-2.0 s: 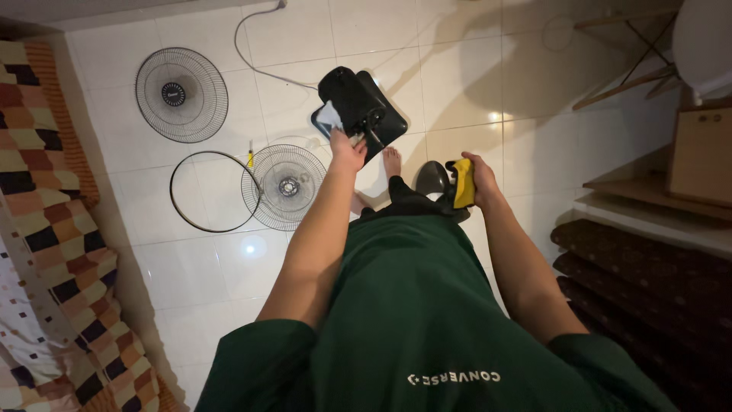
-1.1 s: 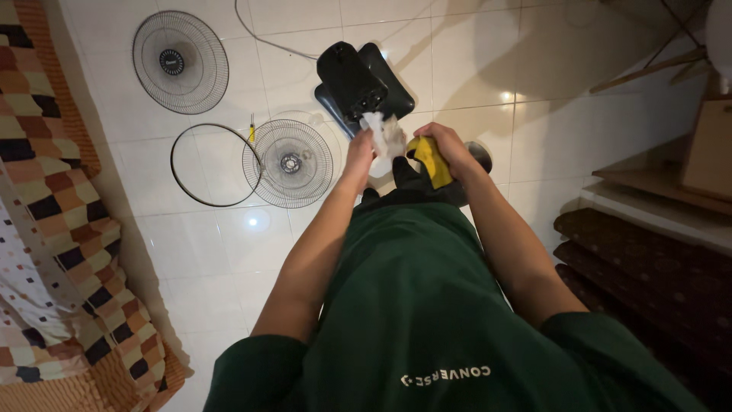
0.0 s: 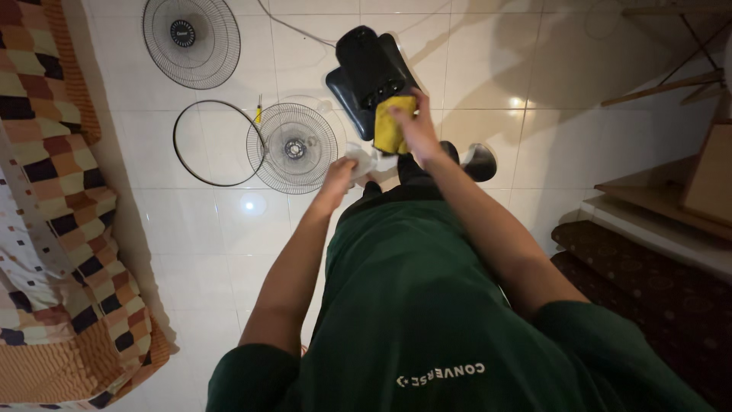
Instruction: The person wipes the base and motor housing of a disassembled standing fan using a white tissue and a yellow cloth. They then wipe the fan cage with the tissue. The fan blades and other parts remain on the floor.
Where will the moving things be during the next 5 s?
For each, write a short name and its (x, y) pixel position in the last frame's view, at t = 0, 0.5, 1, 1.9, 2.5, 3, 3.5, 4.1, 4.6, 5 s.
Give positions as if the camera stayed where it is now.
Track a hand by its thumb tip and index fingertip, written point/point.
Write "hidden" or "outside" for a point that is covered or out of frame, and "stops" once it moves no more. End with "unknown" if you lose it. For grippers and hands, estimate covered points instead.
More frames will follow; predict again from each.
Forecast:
white tissue: (361, 161) (311, 181) (296, 175) (273, 182) (273, 112) (322, 7) (320, 16) (326, 10) (321, 50) (319, 51)
yellow cloth: (392, 124) (401, 128) (398, 159) (355, 159) (369, 161) (348, 147) stops
black fan stand with motor and base: (373, 82) (372, 84) (359, 47) (359, 47) (359, 47) (359, 47) (332, 50) (331, 63) (334, 75) (324, 90)
left hand: (354, 161)/(360, 166) (311, 177)/(317, 176) (288, 174)/(305, 173) (253, 175)/(266, 173) (261, 111)/(275, 107) (310, 19)/(324, 7) (320, 40)/(324, 7) (316, 5)/(333, 22) (334, 81)/(332, 55) (340, 75)/(341, 60)
right hand: (396, 109)/(411, 94) (409, 110)/(413, 114) (409, 150)/(408, 139) (361, 152)/(361, 147) (362, 134)/(365, 127) (360, 107)/(374, 81) (336, 23)/(360, 10) (337, 48)/(355, 35) (352, 50)/(349, 29) (322, 64)/(338, 42)

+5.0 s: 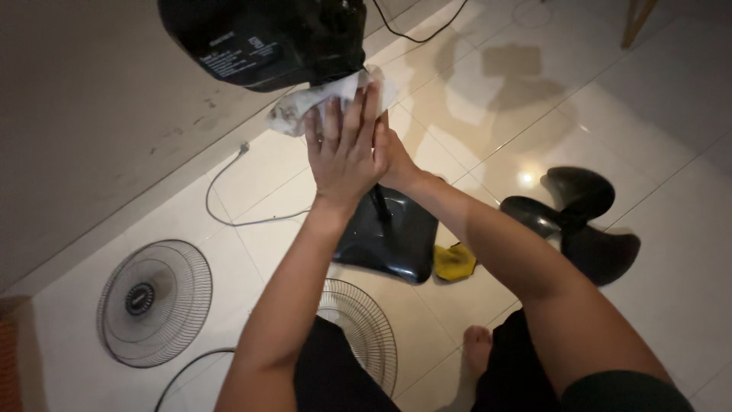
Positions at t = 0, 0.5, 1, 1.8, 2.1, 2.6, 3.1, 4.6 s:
white tissue: (329, 101) (351, 130) (371, 121) (397, 109) (405, 104) (394, 141) (393, 79) (375, 82)
black fan stand with motor and base: (368, 172) (369, 167) (381, 148) (380, 151) (376, 140) (364, 136) (353, 134) (364, 158)
left hand: (381, 121)/(371, 85) (366, 170)/(383, 150) (398, 158)/(408, 134) (387, 91)/(337, 67) (385, 89)/(327, 66) (382, 84)/(322, 54) (373, 80)/(310, 54) (291, 102)/(319, 82)
right hand: (345, 152)/(351, 107) (356, 153)/(351, 128) (393, 130)/(401, 109) (400, 61)/(372, 73) (387, 39)/(365, 47) (384, 62)/(355, 70) (371, 7)/(352, 12) (344, 109)/(318, 85)

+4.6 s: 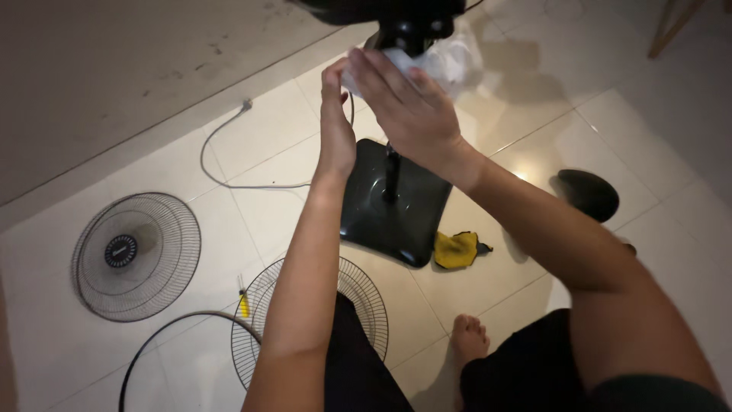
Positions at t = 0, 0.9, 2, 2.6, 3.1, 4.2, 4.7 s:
white tissue: (421, 66) (448, 82) (408, 128) (396, 162) (372, 91) (340, 99) (348, 96)
black fan stand with motor and base: (395, 143) (416, 152) (380, 170) (377, 195) (370, 186) (323, 168) (331, 168)
left hand: (329, 77)/(356, 61) (447, 66)/(429, 42) (388, 179)/(386, 168) (379, 182)/(380, 175) (381, 215)/(381, 209) (365, 204)/(364, 202) (366, 200)/(361, 196)
right hand: (382, 91)/(366, 61) (440, 97)/(466, 60) (386, 158)/(382, 144) (370, 187)/(395, 154) (371, 95)/(360, 78) (340, 90)/(330, 68) (339, 103)/(334, 86)

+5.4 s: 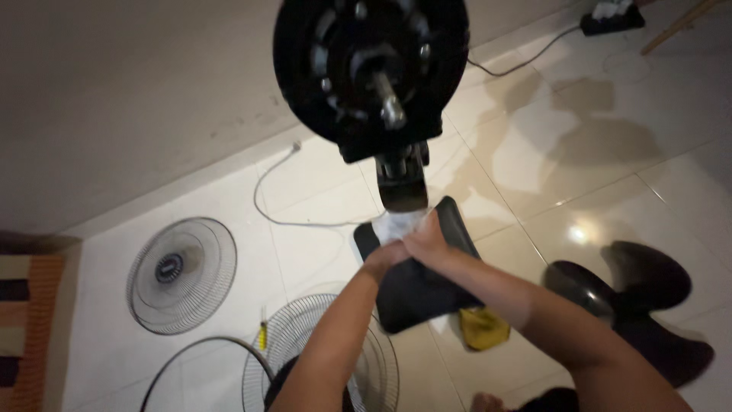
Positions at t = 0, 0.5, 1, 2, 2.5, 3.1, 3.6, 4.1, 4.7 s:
white tissue: (396, 224) (402, 185) (475, 202) (461, 237) (408, 253) (391, 206) (383, 216) (396, 274) (447, 263)
black fan stand with motor and base: (405, 217) (427, 205) (464, 192) (426, 191) stops
left hand: (425, 241)/(426, 221) (444, 222)/(444, 203) (417, 247)/(412, 228) (284, 332)/(283, 327) (260, 269)/(254, 263) (286, 277)/(247, 267) (287, 278)/(250, 269) (287, 279)/(249, 270) (293, 281)/(254, 268)
right hand: (399, 229)/(392, 221) (403, 178)/(399, 170) (452, 208)/(450, 197) (452, 252)/(451, 240) (398, 265)/(404, 246) (374, 212)/(383, 196) (369, 226)/(375, 208) (375, 290)/(378, 270) (428, 266)/(444, 247)

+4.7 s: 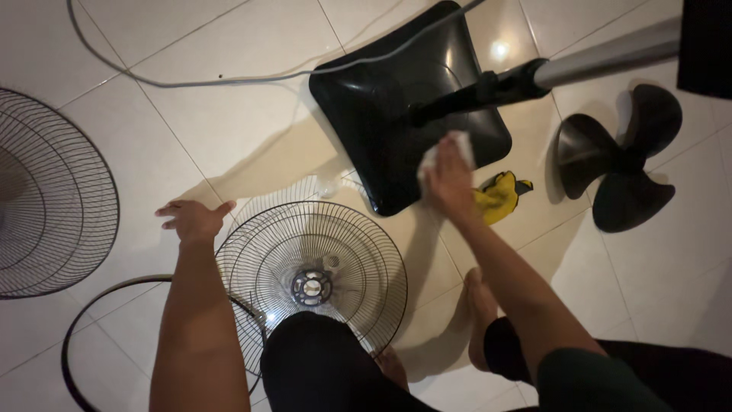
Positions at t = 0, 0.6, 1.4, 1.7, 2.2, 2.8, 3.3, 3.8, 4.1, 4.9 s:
white tissue: (447, 157) (402, 154) (458, 92) (417, 34) (401, 74) (480, 122) (428, 99) (465, 156) (429, 161) (524, 149)
left hand: (233, 203)/(165, 201) (240, 204)/(175, 203) (248, 206)/(180, 214) (258, 213)/(191, 215) (269, 221)/(205, 220) (278, 220)/(217, 218) (284, 222)/(224, 220) (290, 222)/(232, 218) (290, 221)/(232, 217) (294, 214)/(232, 212)
right hand: (423, 163)/(441, 134) (382, 177)/(383, 148) (450, 87)/(465, 61) (400, 52)/(401, 32) (387, 79)/(382, 68) (468, 123)/(483, 94) (399, 96)/(428, 74) (444, 146)/(466, 120) (401, 190)/(410, 159) (513, 141)/(534, 118)

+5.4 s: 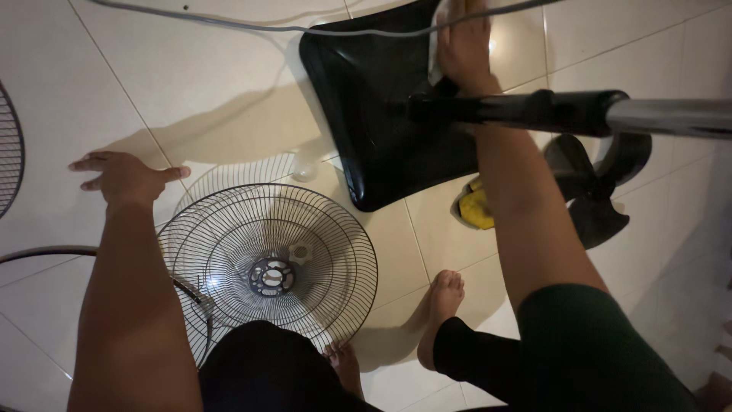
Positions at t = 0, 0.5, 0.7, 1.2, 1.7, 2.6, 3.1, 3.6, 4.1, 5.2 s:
white tissue: (453, 34) (462, 153) (406, 154) (369, 41) (352, 127) (393, 180) (387, 194) (322, 260) (444, 206) (426, 181)
wire fan cage with open hub: (271, 277) (271, 277) (271, 277) (271, 277) (271, 277) (271, 277) (271, 277) (231, 272) stops
small translucent plastic nut: (301, 252) (301, 252) (301, 252) (301, 252) (301, 252) (301, 252) (301, 252) (301, 252) (258, 227) hidden
left hand: (187, 176)/(89, 155) (186, 178)/(87, 159) (189, 179)/(92, 161) (201, 185)/(112, 169) (195, 181)/(102, 162) (146, 165)/(67, 154) (121, 313)/(71, 310) (81, 330)/(74, 331) (269, 260)/(266, 241) (272, 142)/(248, 144)
right hand: (442, 18)/outside (434, 165)/(448, 134) (380, 181)/(393, 144) (337, 41)/(353, 12) (327, 166)/(322, 136) (392, 213)/(374, 191) (395, 167)/(373, 163) (295, 246)/(295, 238) (440, 178)/(424, 177) (420, 155)/(407, 157)

